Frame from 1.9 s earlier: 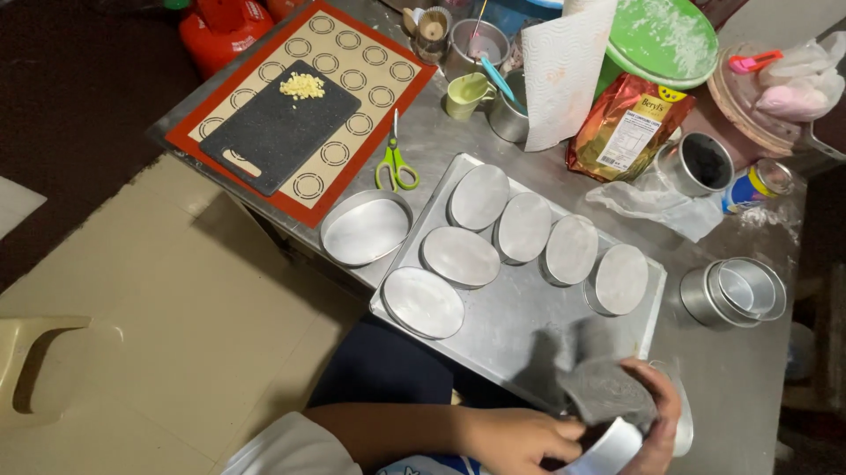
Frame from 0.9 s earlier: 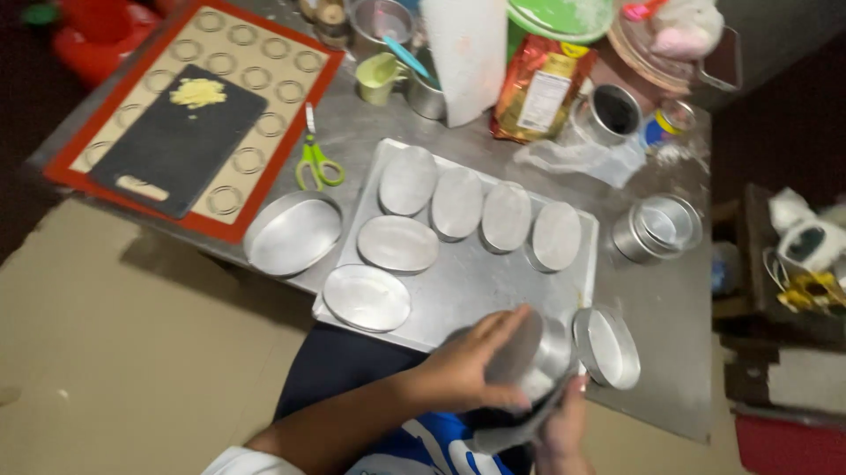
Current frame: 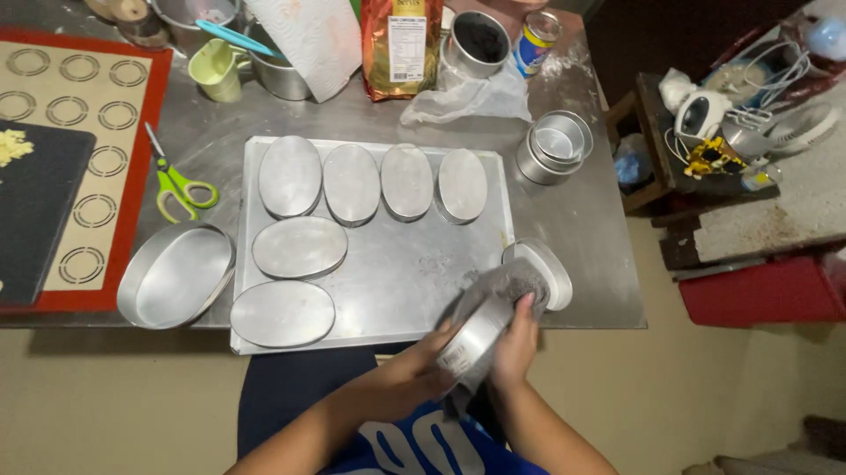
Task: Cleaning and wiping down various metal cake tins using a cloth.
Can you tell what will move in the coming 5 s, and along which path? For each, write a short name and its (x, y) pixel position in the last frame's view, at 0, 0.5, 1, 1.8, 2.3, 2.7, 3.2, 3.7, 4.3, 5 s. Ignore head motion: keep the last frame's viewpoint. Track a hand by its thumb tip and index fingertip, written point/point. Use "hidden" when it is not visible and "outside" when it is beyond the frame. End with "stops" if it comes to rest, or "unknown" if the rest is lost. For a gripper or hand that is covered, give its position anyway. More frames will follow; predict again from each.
oval metal cake tin: (473, 338) (390, 296) (412, 337) (472, 331) (410, 313) (464, 358) (408, 301) (393, 296) (383, 267) (383, 264)
gray cloth: (505, 297) (429, 330) (443, 329) (491, 376) (406, 364) (482, 363) (556, 304) (576, 299) (572, 294) (597, 295)
left hand: (449, 372)/(463, 334) (379, 328)/(424, 329) (411, 368)/(441, 360) (461, 375)/(474, 321) (381, 319)/(379, 277) (435, 382)/(424, 308) (396, 323)/(371, 282) (382, 313)/(354, 278) (409, 314)/(417, 272) (413, 313)/(419, 274)
right hand: (525, 301)/(501, 286) (445, 384)/(418, 349) (435, 407)/(427, 371) (504, 292)/(484, 301) (411, 409)/(432, 386) (504, 321)/(485, 315) (610, 292)/(614, 282) (622, 285)/(628, 284) (607, 278)/(606, 275) (661, 298)/(643, 279)

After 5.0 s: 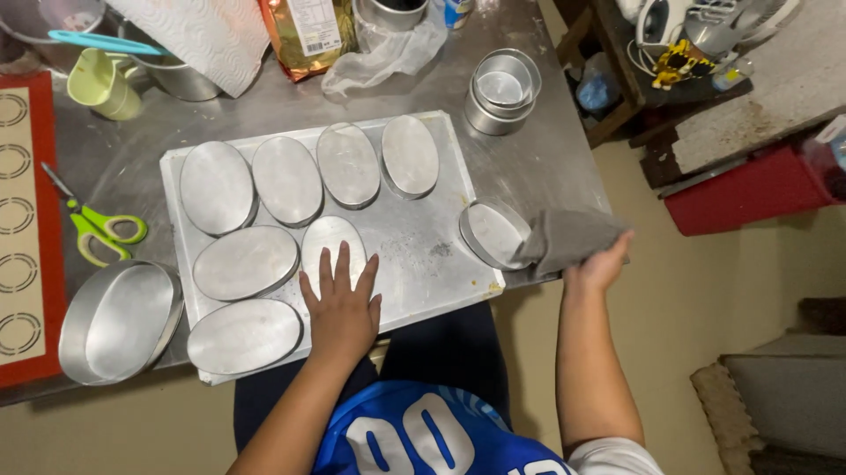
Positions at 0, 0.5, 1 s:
oval metal cake tin: (496, 235) (471, 225) (433, 304)
gray cloth: (568, 239) (494, 239) (451, 277)
left hand: (378, 298)/(374, 257) (377, 296)/(373, 253) (415, 333)/(421, 280)
right hand: (632, 231)/(612, 214) (485, 272)/(483, 247) (454, 275)/(441, 275)

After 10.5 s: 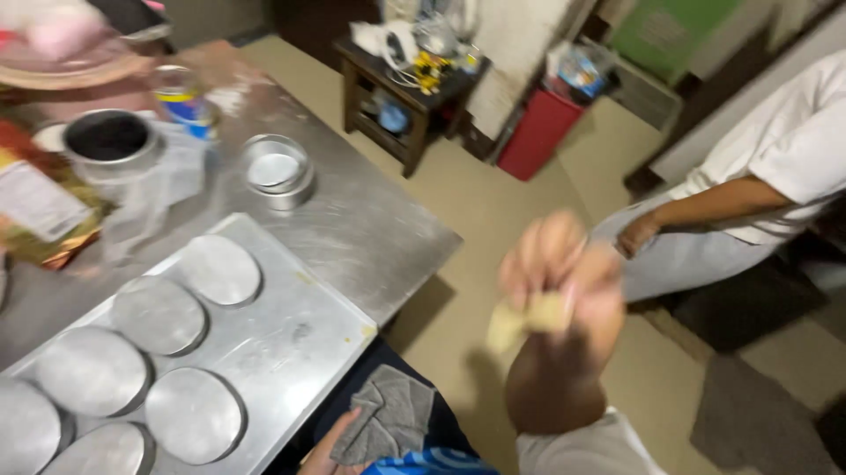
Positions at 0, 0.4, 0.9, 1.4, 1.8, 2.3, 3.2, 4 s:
oval metal cake tin: hidden hidden hidden hidden hidden (365, 381) (272, 364) (309, 413)
gray cloth: (387, 414) (380, 420) (396, 421) (392, 411) (396, 415) (373, 426) (291, 384) (331, 369)
left hand: (353, 407)/(379, 401) (347, 417)/(372, 409) (367, 414)/(394, 412) (360, 409)/(382, 407) (369, 410)/(394, 413) (359, 445)/(367, 410) (310, 428)/(322, 419) (280, 439)/(315, 420)
right hand: (589, 306)/(574, 308) (486, 376)/(467, 378) (468, 272)/(478, 253) (511, 409)/(519, 402) (487, 412)/(489, 413) (463, 284)/(449, 299) (285, 363)/(281, 305) (312, 334)/(307, 342)

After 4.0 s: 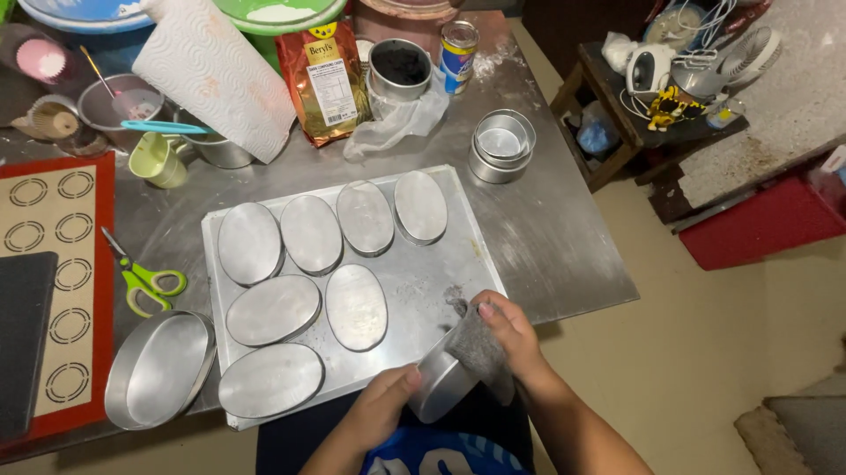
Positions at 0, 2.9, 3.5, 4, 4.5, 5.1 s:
oval metal cake tin: (447, 373) hidden hidden (464, 408) (479, 393) (458, 376)
gray cloth: (481, 350) (485, 313) (478, 348) (494, 346) (506, 329) (485, 369)
right hand: (484, 310)/(472, 313) (456, 380)/(440, 344) (450, 396)/(444, 358) (504, 341)/(478, 325) (516, 329)/(488, 322) (483, 388)/(472, 325)

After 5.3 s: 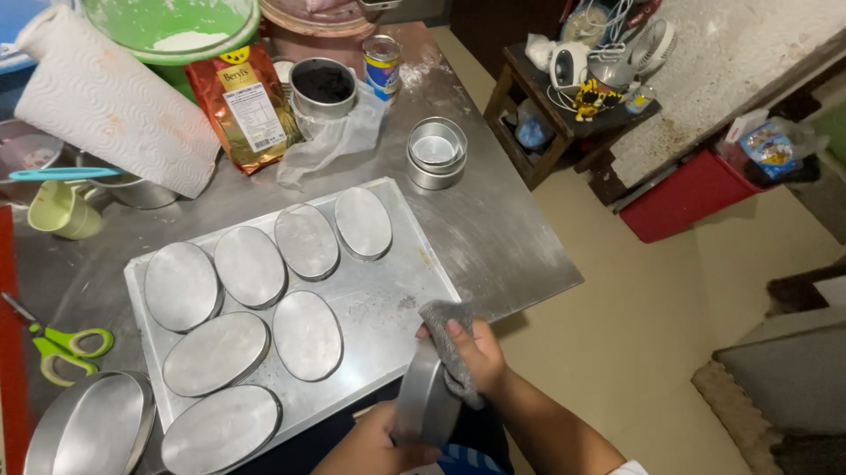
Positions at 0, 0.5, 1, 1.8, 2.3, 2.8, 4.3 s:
oval metal cake tin: (427, 396) (423, 394) (419, 393) (389, 384) (419, 380) hidden hidden
gray cloth: (451, 343) (387, 406) (438, 363) (402, 387) (425, 316) (400, 390) (424, 384)
left hand: (432, 454)/(442, 416) (363, 372)/(410, 365) (420, 423)/(430, 417) (408, 412)/(424, 403) (429, 436)/(440, 406) (425, 421)/(426, 399) (433, 440)/(447, 408)
right hand: (451, 328)/(427, 329) (377, 415)/(373, 368) (444, 342)/(417, 333) (386, 420)/(375, 359) (441, 304)/(420, 301) (409, 373)/(406, 357) (441, 346)/(430, 300)

